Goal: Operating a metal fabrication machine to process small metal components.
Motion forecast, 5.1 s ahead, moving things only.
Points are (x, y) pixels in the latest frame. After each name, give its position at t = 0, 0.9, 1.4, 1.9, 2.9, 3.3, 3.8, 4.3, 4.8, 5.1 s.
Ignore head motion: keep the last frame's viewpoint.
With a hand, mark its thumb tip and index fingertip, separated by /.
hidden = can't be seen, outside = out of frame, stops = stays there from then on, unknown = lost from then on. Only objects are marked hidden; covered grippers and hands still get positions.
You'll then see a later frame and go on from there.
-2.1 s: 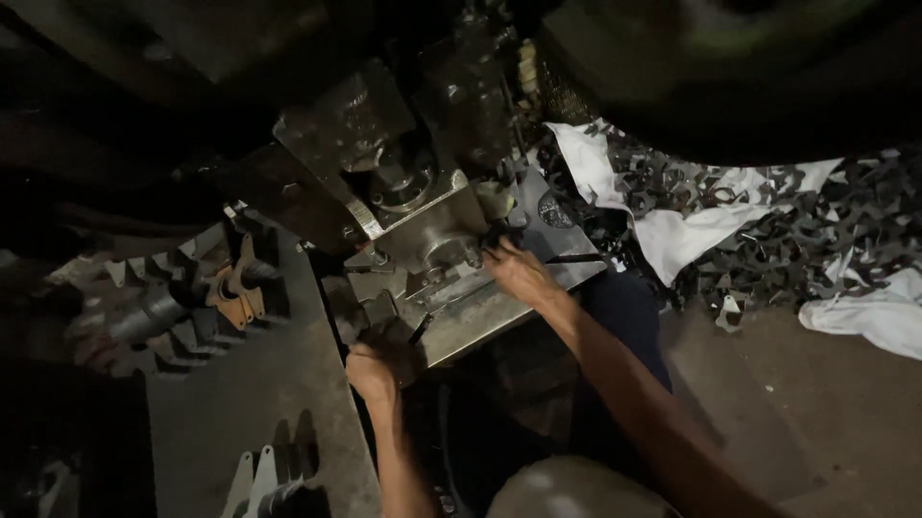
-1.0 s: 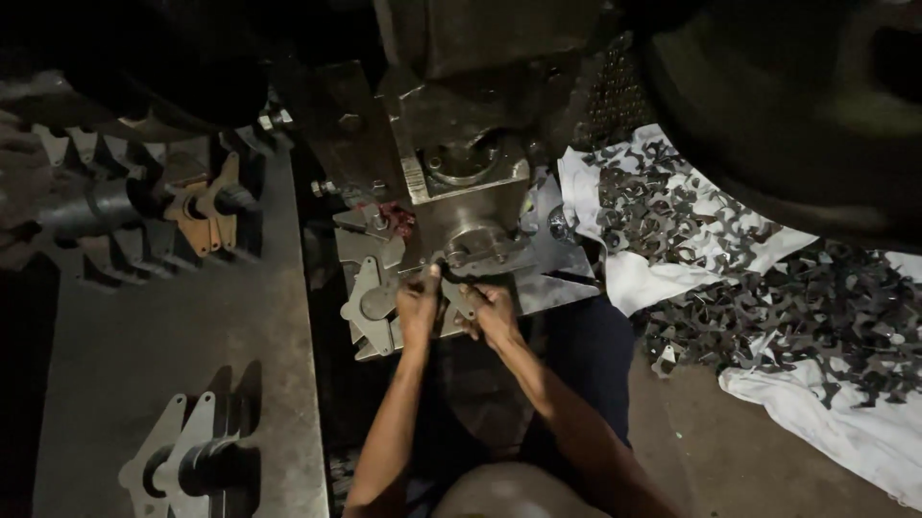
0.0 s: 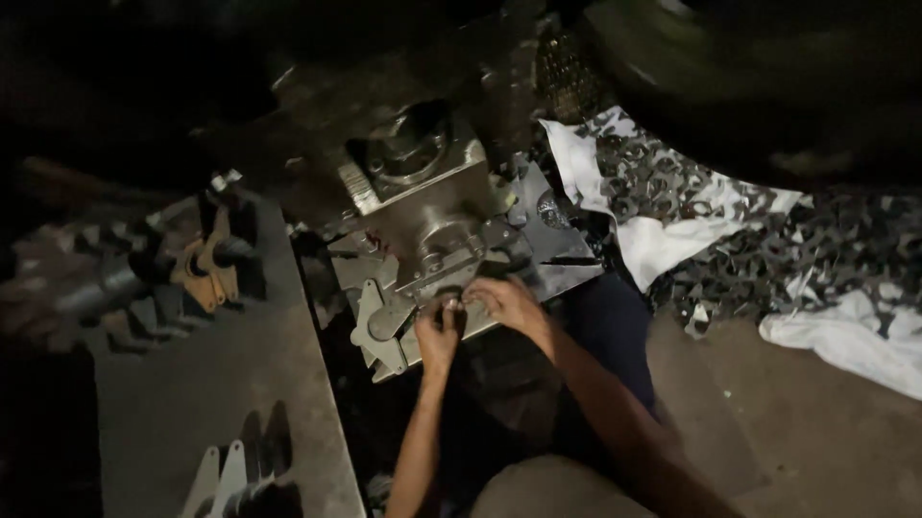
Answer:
flat notched metal plate: (468, 263) (471, 225) (542, 247) hidden hidden hidden hidden hidden hidden hidden
flat notched metal plate: (372, 328) (372, 289) (419, 318) (448, 288) (452, 290) (476, 281) (471, 272) (491, 266) (559, 247) hidden
left hand: (451, 303)/(452, 294) (352, 316)/(347, 334) (412, 323)/(411, 336) (433, 274)/(434, 297) (435, 279)/(432, 282) (462, 330)/(464, 326) (386, 346)/(359, 355) (379, 349)/(369, 374) (364, 354)/(359, 371) (368, 354)/(344, 366)
right hand: (480, 293)/(467, 290) (483, 250)/(477, 229) (529, 264)/(527, 261) (474, 299)/(465, 305) (505, 274)/(482, 267) (482, 307)/(477, 305) (486, 307)/(474, 299) (502, 277)/(501, 254) (554, 245)/(540, 249) (492, 330)/(485, 333)

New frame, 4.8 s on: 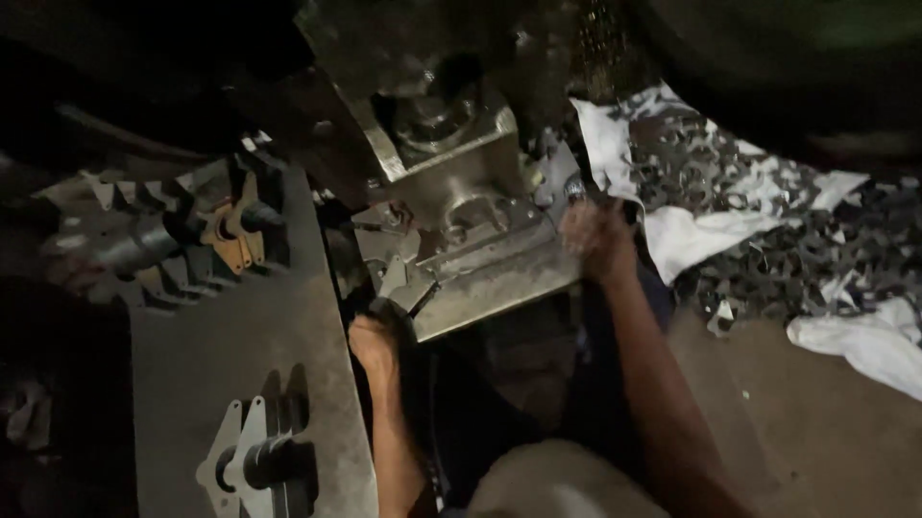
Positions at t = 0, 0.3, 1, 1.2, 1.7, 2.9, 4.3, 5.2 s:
flat notched metal plate: (392, 291) (389, 283) (385, 278) (412, 286) (425, 266) (471, 253) (503, 239) (549, 225)
flat notched metal plate: hidden hidden hidden (374, 299) (374, 299) (374, 299) (407, 304) (442, 310)
left hand: (378, 307)/(372, 322) (383, 306)/(359, 315) (382, 294)/(370, 295) (415, 287)/(413, 285) (446, 279)/(443, 283) (466, 276)/(458, 254) (395, 319)/(374, 329) (429, 320)/(428, 330)
right hand: (579, 216)/(564, 219) (508, 293)/(500, 295) (472, 332)/(473, 340) (477, 317)/(465, 339) (463, 267)/(470, 285) (509, 251)/(492, 251) (511, 269)/(497, 258) (548, 233)/(541, 227)

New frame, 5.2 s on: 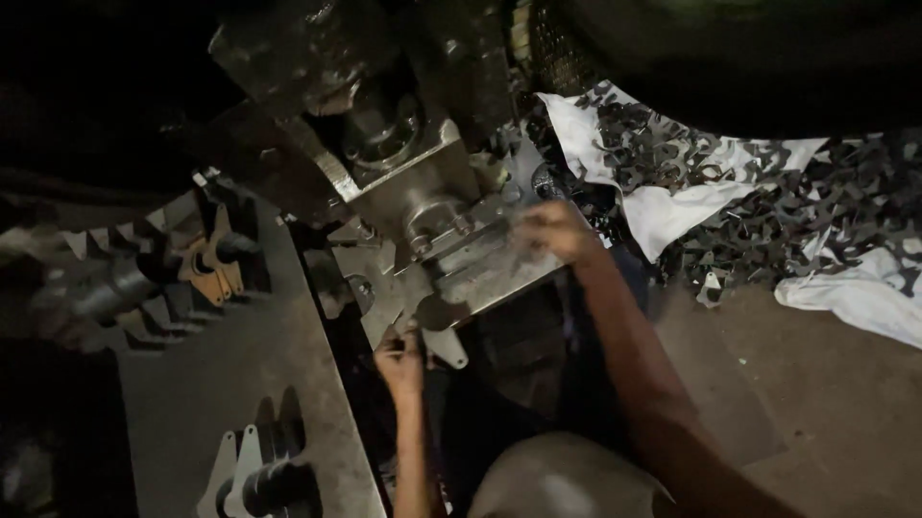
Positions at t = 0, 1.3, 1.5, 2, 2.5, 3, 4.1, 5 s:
stack of notched metal plates: (246, 475) (246, 475) (246, 475) (246, 475) (246, 475) (246, 475) (246, 475) (320, 455)
flat notched metal plate: (422, 317) (458, 234) (443, 264) (469, 230) (475, 239) hidden hidden hidden
left hand: (412, 328)/(413, 338) (439, 271)/(429, 245) (428, 262)/(423, 256) (468, 295)/(470, 293) (465, 296)/(465, 296) (437, 399)/(430, 386) outside (317, 439)/(304, 469)
right hand: (518, 225)/(512, 220) (482, 235)/(472, 255) (503, 244)/(477, 239) (485, 261)/(474, 253) (483, 254)/(489, 223) (603, 176)/(590, 182) (350, 468)/(336, 464) (363, 441)/(380, 408)

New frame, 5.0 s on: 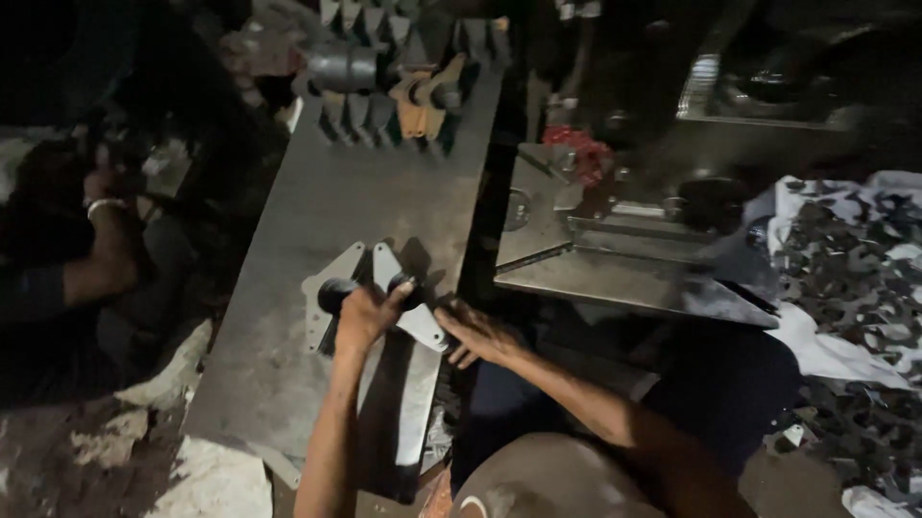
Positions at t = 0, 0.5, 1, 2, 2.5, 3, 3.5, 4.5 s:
stack of notched metal plates: (403, 301) (411, 307) (423, 300) (528, 223) (526, 182) (535, 190) (533, 186) (520, 187)
left hand: (405, 286)/(378, 302) (404, 299)/(393, 307) (417, 296)/(398, 304) (528, 222)/(510, 222) (518, 176)/(502, 182) (517, 185)/(506, 178) (513, 151)/(499, 148) (486, 175)/(511, 164)
right hand: (441, 313)/(458, 297) (438, 333)/(453, 300) (435, 345)/(444, 357) (527, 284)/(512, 276) (528, 247)/(514, 242) (527, 274)/(564, 227) (530, 258)/(559, 206) (520, 201)/(538, 174)

